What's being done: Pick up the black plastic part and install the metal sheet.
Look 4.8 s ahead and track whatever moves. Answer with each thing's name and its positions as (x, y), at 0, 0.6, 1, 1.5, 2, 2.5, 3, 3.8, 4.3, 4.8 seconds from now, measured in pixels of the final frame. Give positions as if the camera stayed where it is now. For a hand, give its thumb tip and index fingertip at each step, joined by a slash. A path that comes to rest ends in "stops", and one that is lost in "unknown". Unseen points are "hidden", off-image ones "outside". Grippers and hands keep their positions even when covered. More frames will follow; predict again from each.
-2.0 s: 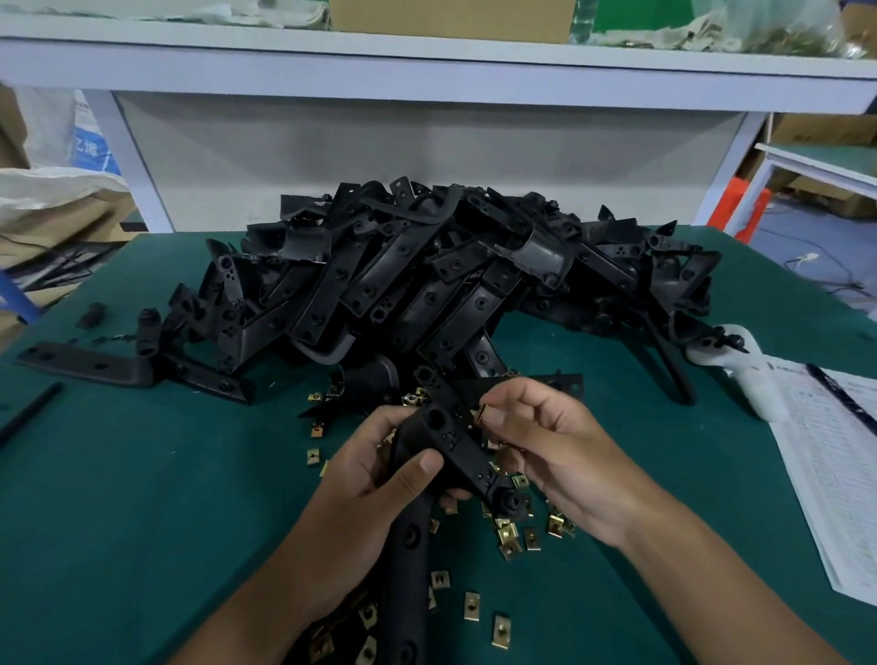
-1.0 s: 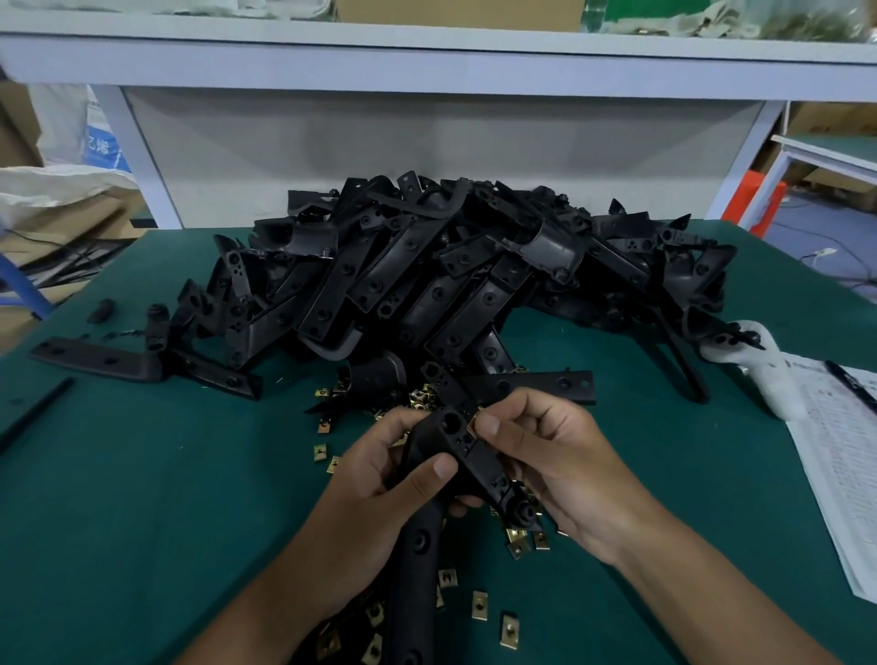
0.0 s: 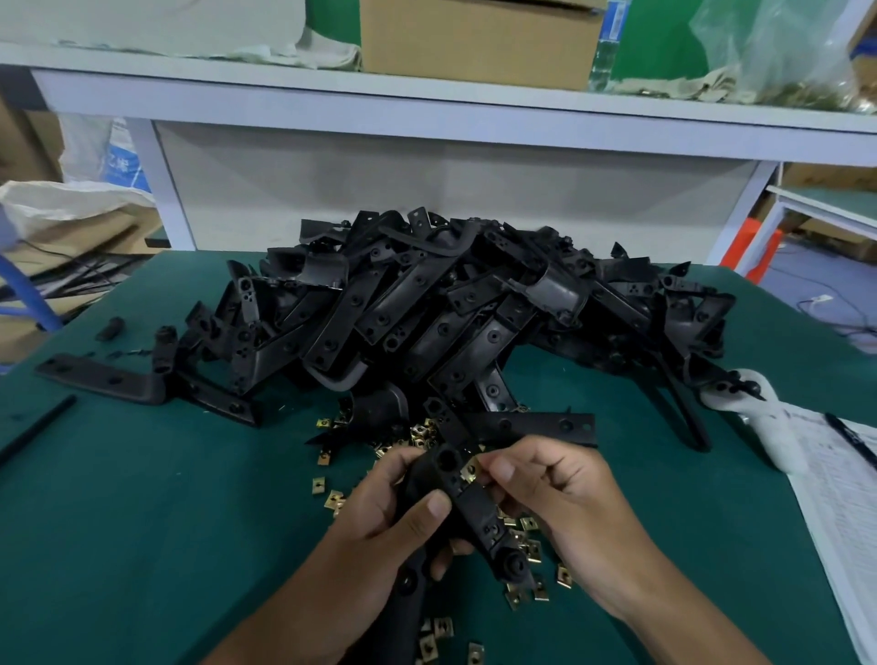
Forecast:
black L-shaped plastic part: (418, 505) (403, 499) (386, 488) (388, 492) (400, 500) (397, 500) (398, 502) (399, 503) (384, 495) (384, 493)
small brass metal clip: (470, 472) (441, 459) (412, 433) (407, 445) (426, 451) (424, 450) (425, 451) (424, 451) (412, 442) (413, 445)
small brass metal clip: hidden hidden hidden (486, 467) (479, 467) (481, 464) (475, 473) (476, 477) (457, 467) (455, 478)
left hand: (453, 490)/(452, 481) (435, 473)/(442, 462) (428, 463)/(417, 449) (462, 519)/(435, 478) (464, 513)/(452, 482) (461, 510)/(450, 480) (460, 512)/(452, 479) (458, 513)/(450, 480) (447, 492)/(428, 465) (449, 488)/(419, 463)
right hand: (492, 458)/(473, 466) (491, 482)/(488, 477) (477, 519)/(469, 512) (489, 471)/(479, 461) (487, 474)/(479, 461) (485, 463)/(469, 447) (481, 468)/(472, 463) (488, 474)/(468, 454) (470, 505)/(457, 444) (464, 493)/(457, 463)

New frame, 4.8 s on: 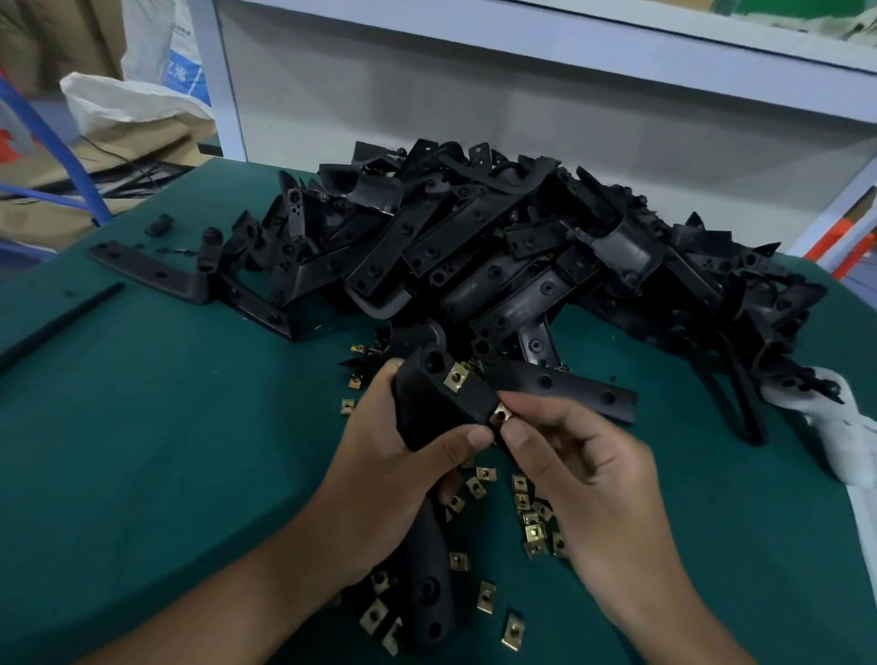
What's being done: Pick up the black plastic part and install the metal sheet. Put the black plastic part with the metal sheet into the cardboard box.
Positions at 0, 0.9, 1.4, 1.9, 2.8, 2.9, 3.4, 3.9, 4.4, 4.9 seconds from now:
black L-shaped plastic part: (421, 418) outside hidden hidden hidden hidden hidden hidden hidden hidden
black L-shaped plastic part: (541, 383) (541, 383) (541, 383) (541, 383) (361, 309) (376, 322) (391, 394) (430, 415) (429, 399) (434, 432)
small brass metal clip: (456, 376) outside hidden hidden hidden hidden hidden hidden hidden hidden
small brass metal clip: (500, 415) outside hidden hidden hidden hidden hidden hidden hidden hidden
left hand: (490, 425)/(459, 396) outside unknown
right hand: (509, 432)/(503, 401) outside unknown

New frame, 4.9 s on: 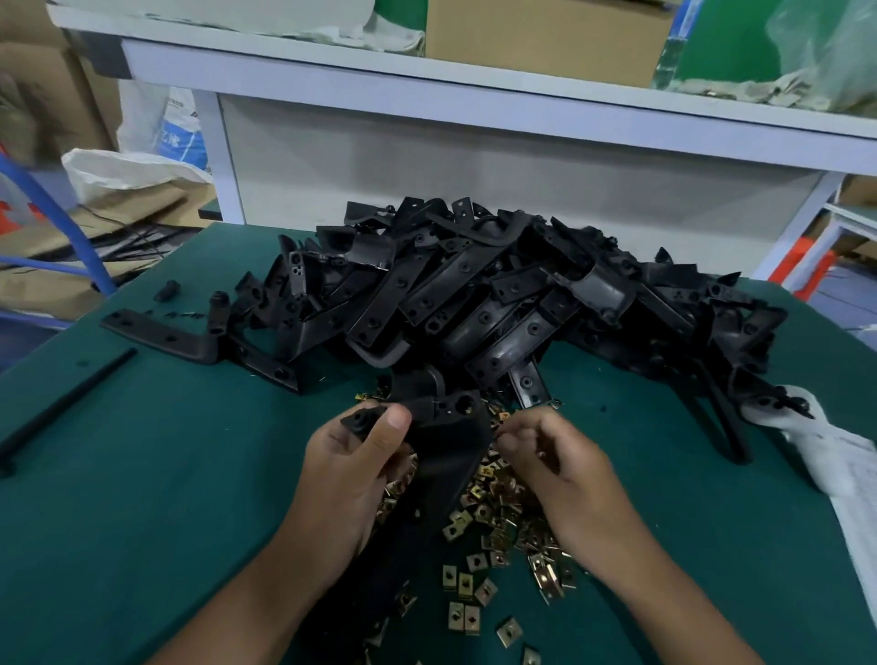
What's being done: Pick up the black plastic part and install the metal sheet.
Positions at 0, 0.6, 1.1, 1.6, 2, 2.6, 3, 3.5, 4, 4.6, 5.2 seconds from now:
black L-shaped plastic part: (438, 473) (454, 519) (451, 546) (468, 548) (456, 563) (456, 564) (458, 545) (464, 549) (459, 545) (457, 535) (456, 537)
small brass metal clip: hidden (535, 424) (523, 421) (515, 434) (502, 453) (495, 475) (476, 462) (480, 468) (477, 463) stops
small brass metal clip: hidden hidden hidden hidden hidden hidden hidden (533, 424) (526, 429) (522, 437) (521, 448)
left hand: (416, 406)/(414, 434) (484, 499)/(441, 471) (498, 514)/(451, 477) (491, 493)/(492, 474) (500, 512)/(509, 487) (498, 510)/(505, 490) (485, 483)/(482, 439) (488, 490)/(485, 447) (487, 485)/(480, 442) (486, 479)/(473, 437) (481, 486)/(477, 441)
right hand: (503, 436)/(494, 441) (532, 415)/(519, 408) (525, 425)/(515, 425) (522, 445)/(505, 418) (508, 459)/(500, 445) (494, 461)/(495, 469) (540, 448)/(518, 414) (537, 414)/(516, 424) (532, 434)/(499, 406) (519, 442)/(518, 430) (517, 455)/(517, 447)

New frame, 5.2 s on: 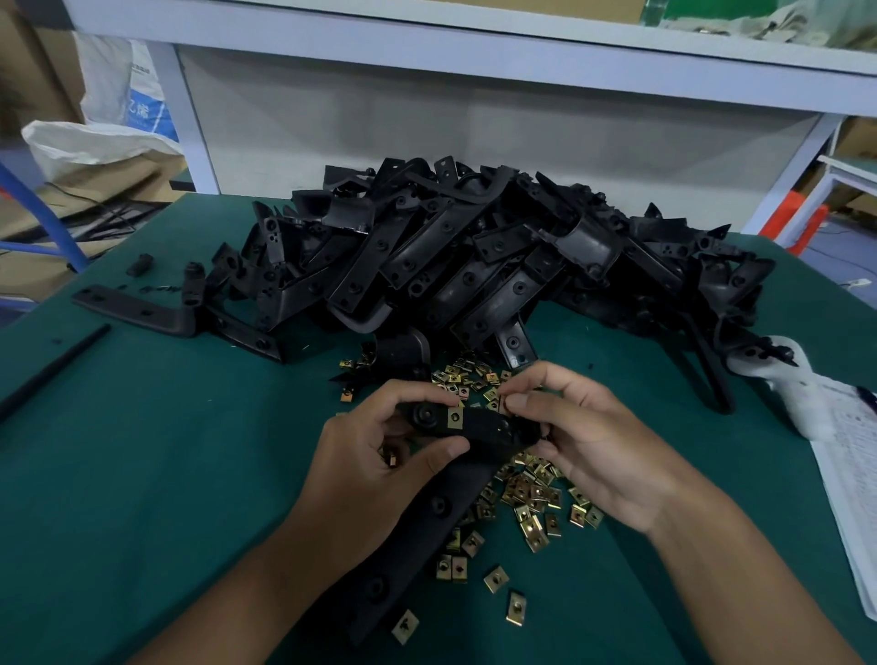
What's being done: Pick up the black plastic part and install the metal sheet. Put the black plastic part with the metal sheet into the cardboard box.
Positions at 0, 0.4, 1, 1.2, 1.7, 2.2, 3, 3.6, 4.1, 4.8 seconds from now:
black L-shaped plastic part: (447, 496) (441, 489) (436, 486) (438, 491) outside hidden hidden hidden hidden hidden
black L-shaped plastic part: (367, 324) (367, 324) (367, 324) (367, 324) (367, 324) (367, 324) (367, 324) (374, 372) (380, 414) (411, 474)
small brass metal clip: (455, 417) (445, 408) (440, 408) (441, 407) outside hidden hidden hidden hidden hidden
small brass metal clip: (503, 403) (500, 400) (493, 415) (495, 413) outside hidden hidden hidden hidden hidden
left hand: (463, 441)/(457, 398) (453, 430)/(445, 391) (448, 428)/(441, 388) (450, 428)/(443, 389) outside unknown
right hand: (499, 410)/(499, 403) (507, 395)/(491, 395) (490, 440)/(487, 404) (488, 436)/(487, 400) outside unknown

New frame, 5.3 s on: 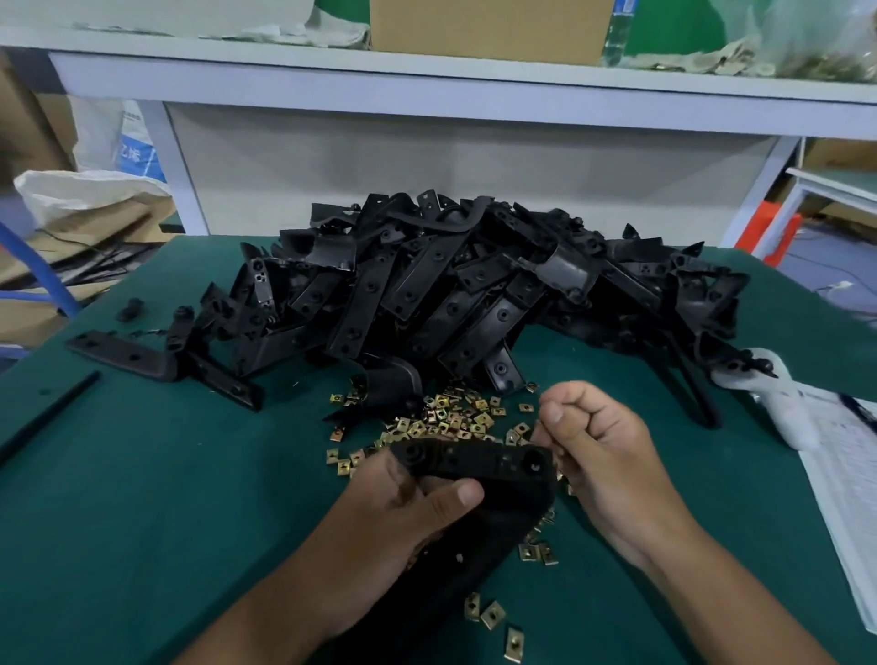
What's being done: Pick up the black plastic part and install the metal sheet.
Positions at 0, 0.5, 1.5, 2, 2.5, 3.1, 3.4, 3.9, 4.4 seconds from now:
black L-shaped plastic part: (459, 542) (462, 576) (470, 585) (463, 553) (456, 532) (461, 540) stops
small brass metal clip: hidden (515, 442) (501, 488) (476, 459) (455, 450) (464, 458) stops
small brass metal clip: hidden hidden hidden hidden (525, 427) (541, 420) (535, 414) (534, 410) (540, 402)
left hand: (487, 474)/(507, 482) (501, 513)/(516, 498) (505, 531)/(489, 503) (485, 498)/(488, 445) (471, 473)/(460, 439) (473, 488)/(474, 448) stops
right hand: (544, 407)/(536, 413) (516, 431)/(503, 430) (506, 469)/(487, 468) (563, 464)/(542, 401) (537, 443)/(519, 392) (545, 423)/(522, 393) (536, 421)/(517, 397) (529, 425)/(537, 419) (541, 418)/(529, 394)

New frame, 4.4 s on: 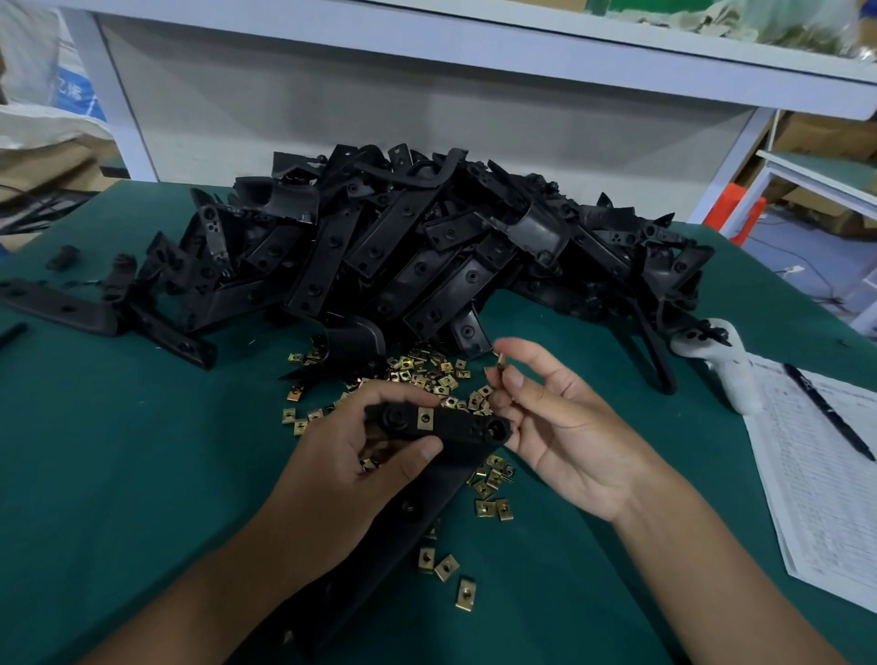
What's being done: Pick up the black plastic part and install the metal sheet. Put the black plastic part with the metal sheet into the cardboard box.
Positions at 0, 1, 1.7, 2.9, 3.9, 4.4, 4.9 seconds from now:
black L-shaped plastic part: (417, 498) (409, 508) (408, 508) (402, 504) outside hidden hidden
small brass metal clip: (425, 418) (417, 421) (417, 422) (411, 416) outside hidden hidden
small brass metal clip: (502, 359) (473, 398) (470, 404) (464, 418) outside hidden hidden
left hand: (434, 443)/(437, 402) (436, 455)/(424, 410) (436, 454)/(424, 411) (433, 441)/(419, 402) outside outside (340, 405)/(335, 375)
right hand: (501, 375)/(491, 351) (475, 394)/(465, 396) (472, 397)/(477, 406) (447, 456)/(469, 415) outside unknown

